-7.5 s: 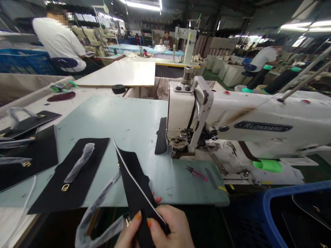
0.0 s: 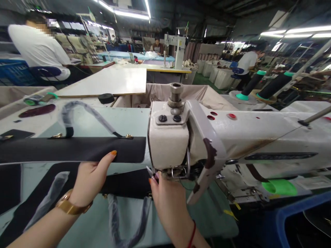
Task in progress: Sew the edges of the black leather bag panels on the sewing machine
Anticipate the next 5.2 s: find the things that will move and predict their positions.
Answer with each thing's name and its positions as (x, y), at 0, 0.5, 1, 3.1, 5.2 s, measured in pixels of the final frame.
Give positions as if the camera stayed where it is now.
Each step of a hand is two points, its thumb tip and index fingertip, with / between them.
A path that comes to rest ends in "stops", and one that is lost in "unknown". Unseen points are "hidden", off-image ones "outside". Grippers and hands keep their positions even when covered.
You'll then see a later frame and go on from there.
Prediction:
black leather bag panel with wrapped handle: (127, 185) (127, 185) (126, 184) (124, 191) (121, 192)
pink thread snips: (153, 174) (179, 186) (204, 197) stops
right hand: (155, 181)/(156, 180) (201, 202)/(197, 200) (169, 191)/(167, 203) (167, 200)/(164, 215) (166, 191)/(168, 212)

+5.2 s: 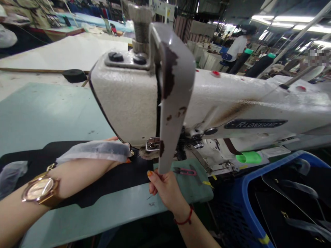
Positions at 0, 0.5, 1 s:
black leather bag panel with wrapped handle: (98, 176) (96, 170) (112, 163)
right hand: (148, 170)/(152, 188) (148, 160)/(150, 176) (147, 157)/(148, 174)

